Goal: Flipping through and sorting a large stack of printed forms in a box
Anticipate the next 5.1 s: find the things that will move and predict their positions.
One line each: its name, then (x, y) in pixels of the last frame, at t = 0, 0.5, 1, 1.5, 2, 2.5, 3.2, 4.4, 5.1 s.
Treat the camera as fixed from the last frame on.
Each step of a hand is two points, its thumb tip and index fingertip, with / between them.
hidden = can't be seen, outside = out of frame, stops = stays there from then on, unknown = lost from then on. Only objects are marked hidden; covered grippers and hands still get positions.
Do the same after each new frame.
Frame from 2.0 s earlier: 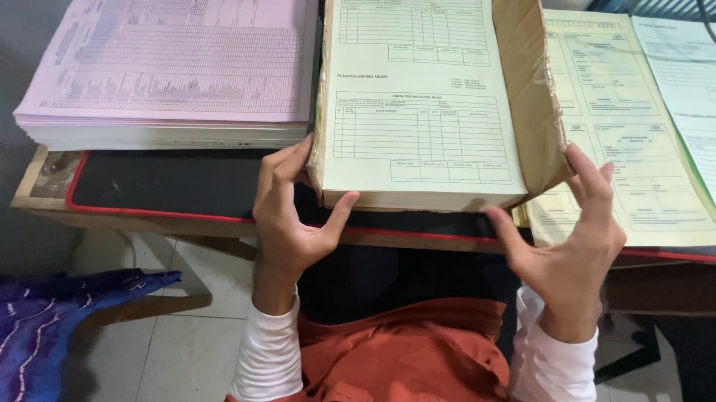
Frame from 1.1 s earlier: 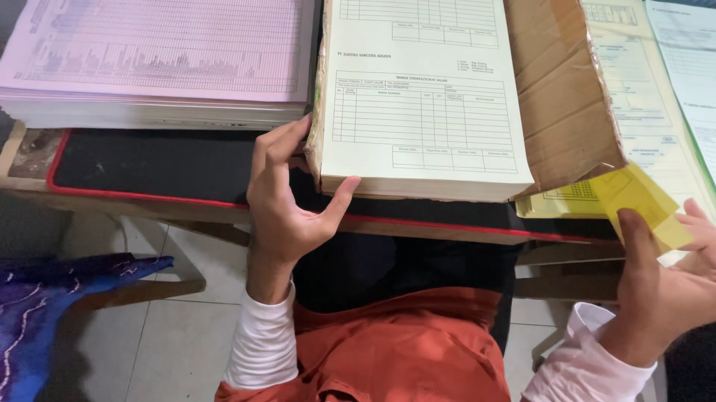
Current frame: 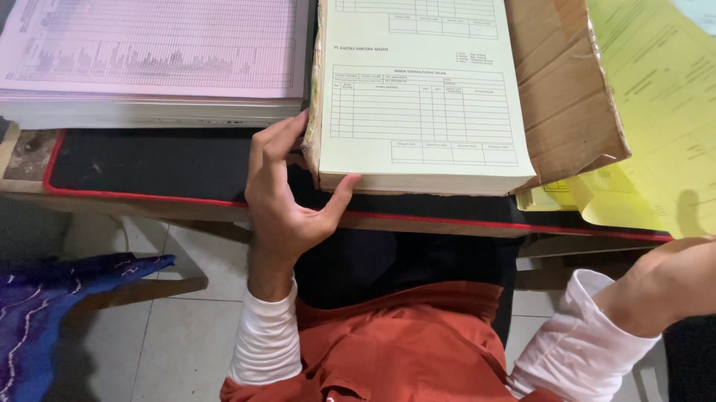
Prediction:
yellow sheet with four voucher forms: (660, 123) (569, 111) (435, 82) (420, 100) (423, 97) (421, 91) (419, 63) (415, 54) (415, 54)
pink sheet with long checklist table: (157, 39) (157, 39) (157, 39) (157, 39) (157, 39) (157, 39) (157, 39) (134, 67) (405, 172)
left hand: (355, 174)/(301, 120) (360, 194)/(301, 123) (318, 271)/(298, 125) (384, 250)/(303, 124) (382, 240)/(302, 117) (377, 230)/(297, 116) (355, 173)/(299, 116) (206, 101)/(227, 88) (460, 293)/(470, 284)
right hand: (715, 173)/outside (586, 214)/(550, 233) (370, 234)/(356, 220) (472, 245)/(543, 123) (461, 233)/(504, 136) (460, 238)/(509, 130) (487, 165)/(536, 124) (512, 173)/(564, 114) (606, 214)/(591, 230)

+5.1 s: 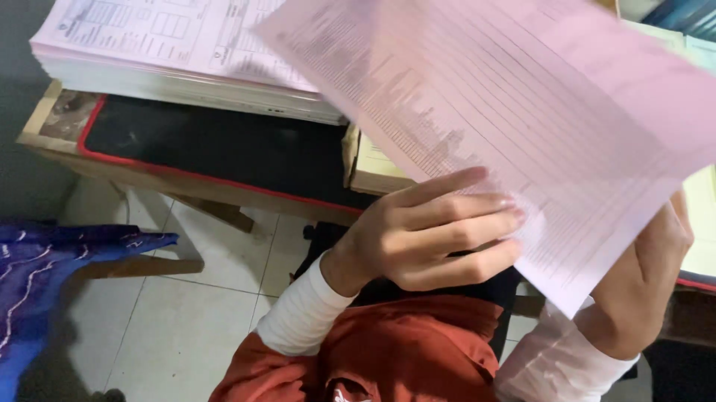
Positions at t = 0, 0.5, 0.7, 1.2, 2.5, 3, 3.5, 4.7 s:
pink sheet with long checklist table: (498, 112) (530, 151) (467, 132) (484, 115) (477, 106) stops
pale green sheet with two receipt tables: hidden hidden hidden hidden hidden hidden (648, 140) (486, 117)
left hand: (505, 253)/(512, 248) (413, 198)/(405, 203) (360, 195)/(357, 187) (412, 258)/(329, 127) (403, 194)/(357, 101) (410, 196)/(361, 95) (415, 196)/(370, 102) (419, 223)/(353, 102)
right hand: (624, 204)/(609, 219) (601, 225)/(685, 206) (569, 246)/(616, 240) (518, 233)/(672, 161) unknown

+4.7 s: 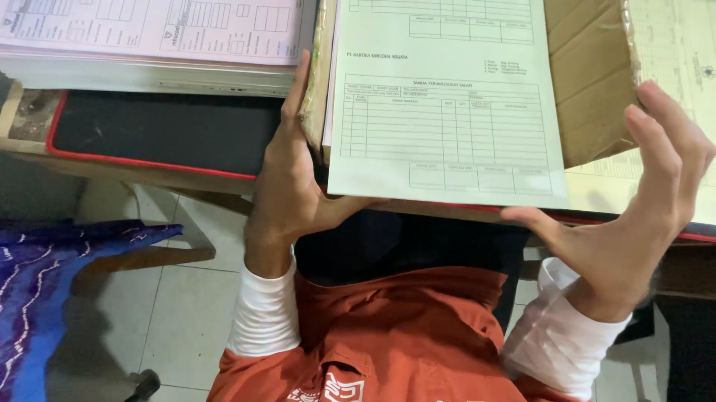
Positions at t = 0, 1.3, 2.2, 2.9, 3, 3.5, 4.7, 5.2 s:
pale green sheet with two receipt tables: (442, 73) (457, 47) (457, 47) (457, 47) (457, 47) hidden hidden hidden
yellow form with flower logo: (677, 67) (700, 112) (629, 78) (449, 29) (443, 26) (431, 5) stops
pink sheet with docket forms: (154, 27) (154, 27) (154, 27) (154, 27) (154, 27) (154, 27) (154, 27) outside
left hand: (391, 196)/(302, 72) (388, 172)/(315, 80) (386, 180)/(318, 73) (387, 191)/(304, 59) (388, 188)/(298, 59) (358, 137)/(305, 63) (224, 104)/(224, 28) (203, 56)/(222, 52)
right hand: (497, 208)/(634, 108) (675, 186)/(676, 176) (661, 178)/(630, 201) (430, 183)/(460, 131) (447, 176)/(505, 106) (471, 131)/(537, 73) (469, 128)/(507, 81) (473, 124)/(512, 80)

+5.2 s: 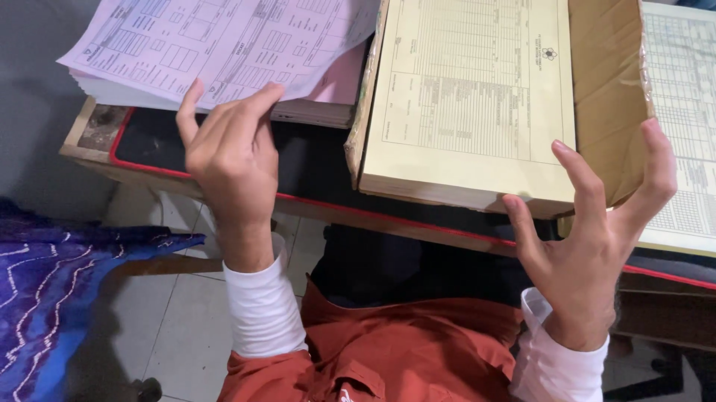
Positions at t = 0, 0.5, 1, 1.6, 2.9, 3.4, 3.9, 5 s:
pink sheet with docket forms: (224, 33) (322, 119) (486, 142) (488, 127) (475, 79) (475, 79) (475, 79) hidden
pale green sheet with four voucher forms: outside outside outside outside outside (708, 112) (668, 129) (471, 100)
left hand: (264, 94)/(281, 93) (360, 194)/(336, 216) (491, 284)/(517, 285) (401, 227)/(418, 218) (399, 184)/(348, 113) (395, 186)/(345, 118) (402, 190)/(349, 116) (416, 227)/(341, 114)
right hand: (509, 184)/(555, 148) (532, 191)/(607, 145) (616, 223)/(660, 241) (559, 249)/(574, 255) unknown

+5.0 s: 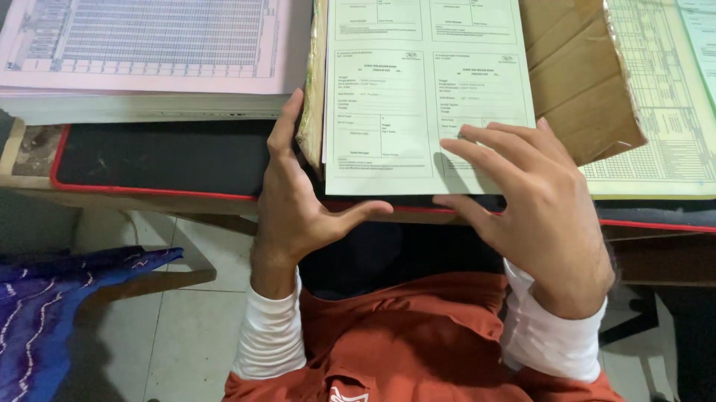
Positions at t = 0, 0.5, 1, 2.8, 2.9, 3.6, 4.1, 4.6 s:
yellow sheet with dense tables: (660, 95) (660, 95) (660, 95) (600, 93) (535, 84) (436, 71) (447, 61) (443, 60)
left hand: (389, 211)/(293, 103) (363, 171)/(297, 106) (361, 171)/(297, 104) (374, 189)/(302, 108) (375, 189)/(302, 109) (387, 223)/(298, 111) (373, 173)/(302, 108) (385, 189)/(321, 100)
right hand: (438, 199)/(446, 144) (446, 171)/(444, 145) (652, 195)/(658, 149) outside/(690, 188) (672, 192)/(612, 180) (420, 177)/(416, 175) (498, 160)/(475, 154) (550, 148)/(644, 94)

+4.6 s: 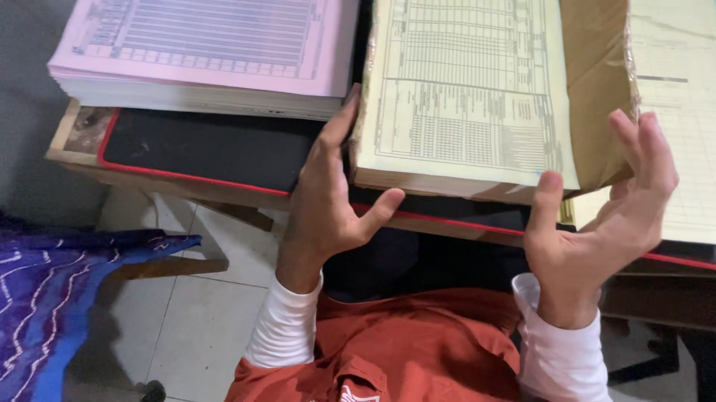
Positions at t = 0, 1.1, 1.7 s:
pink sheet with dense blue grid: (210, 31) (274, 54) (571, 134)
left hand: (402, 191)/(353, 104) (309, 154)/(339, 130) (460, 217)/(464, 210)
right hand: (563, 169)/(654, 125) (557, 172)/(638, 128) (590, 203)/(615, 227)

